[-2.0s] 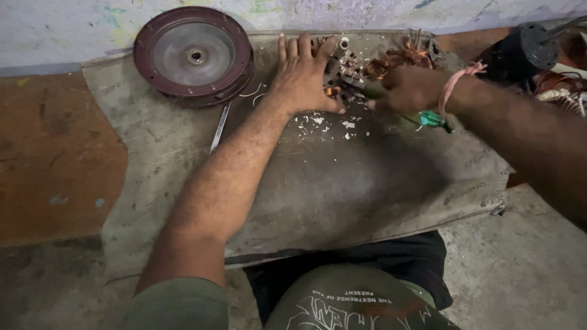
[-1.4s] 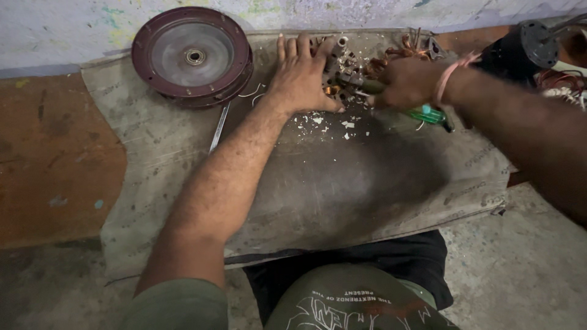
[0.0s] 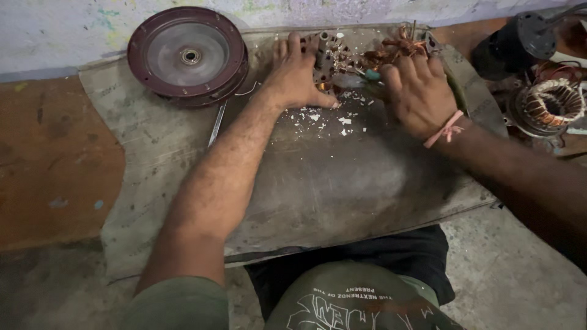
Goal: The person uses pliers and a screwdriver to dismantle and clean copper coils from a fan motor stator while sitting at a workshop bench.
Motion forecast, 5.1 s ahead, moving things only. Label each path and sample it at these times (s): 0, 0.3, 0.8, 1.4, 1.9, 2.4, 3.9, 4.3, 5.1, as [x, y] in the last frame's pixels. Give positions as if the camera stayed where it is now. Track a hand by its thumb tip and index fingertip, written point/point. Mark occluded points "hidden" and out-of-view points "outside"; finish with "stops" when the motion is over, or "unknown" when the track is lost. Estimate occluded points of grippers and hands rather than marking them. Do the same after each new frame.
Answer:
green-handled cutting pliers: [377, 86] [379, 120] [374, 124] [374, 124] [374, 124] [374, 124] [394, 89] [394, 91] [381, 93]
left hand: [333, 108]/[311, 36] [335, 109]/[311, 34] [333, 108]/[315, 30] [333, 109]/[312, 35] [334, 109]/[313, 35] [333, 109]/[313, 36] [335, 63]/[313, 23] [331, 80]/[313, 23] [331, 87]/[320, 29]
right hand: [391, 92]/[392, 67] [375, 137]/[396, 119] [348, 82]/[327, 75] [349, 73]/[344, 66] [351, 84]/[345, 70] [344, 75]/[345, 66] [390, 101]/[403, 95] [390, 120]/[396, 117] [376, 100]/[389, 103]

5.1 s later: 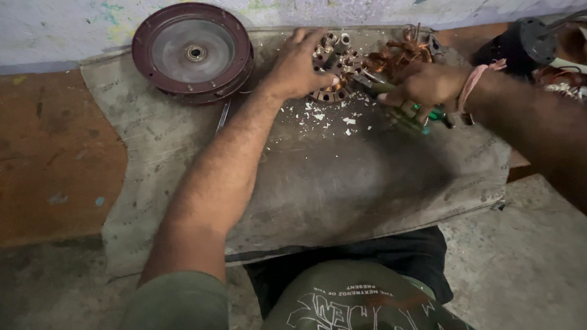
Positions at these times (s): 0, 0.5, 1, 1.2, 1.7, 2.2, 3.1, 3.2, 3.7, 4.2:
right hand: [380, 99]/[392, 102] [373, 112]/[386, 104] [385, 133]/[379, 115] [377, 124]/[390, 102] [385, 110]/[391, 115] [382, 100]/[383, 116] [368, 112]/[388, 95] [371, 113]/[392, 90] [387, 118]/[391, 101] [381, 108]/[393, 119]

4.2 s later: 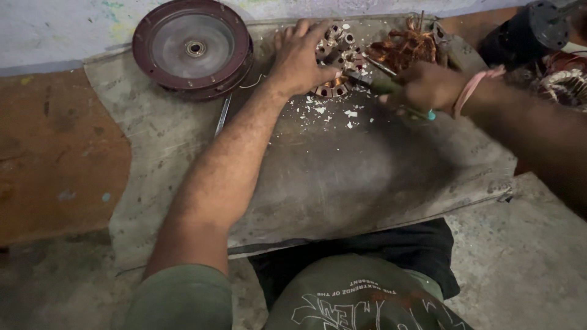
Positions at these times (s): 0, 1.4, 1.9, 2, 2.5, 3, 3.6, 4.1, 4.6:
right hand: [382, 100]/[395, 112] [384, 96]/[388, 95] [383, 93]/[380, 88] [385, 96]/[383, 90] [367, 97]/[378, 87] [377, 113]/[394, 102] [379, 111]/[393, 100] [375, 98]/[390, 99] [363, 106]/[380, 96]

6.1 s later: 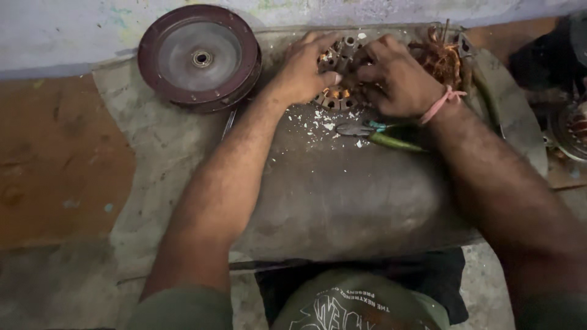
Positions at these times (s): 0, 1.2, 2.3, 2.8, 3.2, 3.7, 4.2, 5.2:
green-handled screwdriver: [393, 93] [393, 93] [393, 93] [393, 93] [393, 93] [393, 93] [393, 93] [455, 66]
left hand: [337, 79]/[339, 33] [338, 83]/[338, 33] [338, 79]/[335, 29] [340, 79]/[338, 30] [340, 80]/[337, 30] [337, 78]/[333, 32] [339, 80]/[333, 32] [335, 57]/[325, 61]
right hand: [367, 94]/[349, 83] [363, 90]/[355, 78] [411, 35]/[414, 23] [369, 104]/[353, 75] [364, 105]/[352, 80] [357, 99]/[363, 72] [407, 93]/[413, 75] [409, 74]/[397, 55]

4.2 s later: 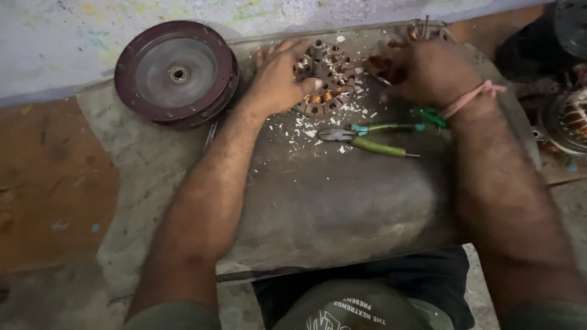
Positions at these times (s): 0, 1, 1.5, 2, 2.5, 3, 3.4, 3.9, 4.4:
green-handled screwdriver: [417, 107] [421, 73] [421, 73] [406, 88] [392, 91] [379, 89] [386, 91] [388, 95] [394, 110]
left hand: [319, 86]/[310, 37] [315, 63]/[306, 67] [322, 72]/[301, 38] [322, 73]/[305, 39] [323, 72]/[305, 34] [326, 61]/[302, 39] [324, 58]/[307, 43] [327, 59]/[306, 39] [331, 65]/[309, 39]
right hand: [390, 96]/[396, 76] [387, 78]/[373, 59] [377, 86]/[367, 78] [377, 92]/[368, 82] [361, 89]/[349, 74] [354, 90]/[356, 81] [360, 86]/[364, 75] [359, 90]/[361, 79] [376, 80]/[378, 61]

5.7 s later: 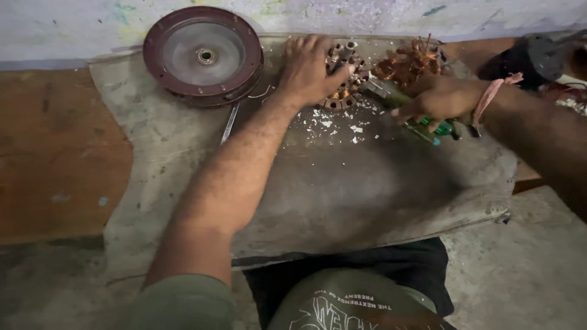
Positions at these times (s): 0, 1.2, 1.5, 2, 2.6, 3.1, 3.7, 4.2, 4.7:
green-handled cutting pliers: [398, 103] [389, 103] [396, 128] [391, 127] [391, 127] [391, 127] [391, 127] [391, 127] hidden
left hand: [349, 69]/[331, 39] [348, 67]/[333, 41] [347, 68]/[331, 42] [351, 62]/[336, 41] [354, 71]/[333, 43] [354, 68]/[329, 41] [357, 60]/[328, 36] stops
right hand: [390, 113]/[398, 114] [390, 114]/[396, 97] [392, 148]/[402, 128] [362, 85]/[345, 77] [366, 79]/[365, 78] [362, 103]/[366, 67] [357, 106]/[358, 82] [378, 73]/[384, 66] [362, 86]/[369, 79]

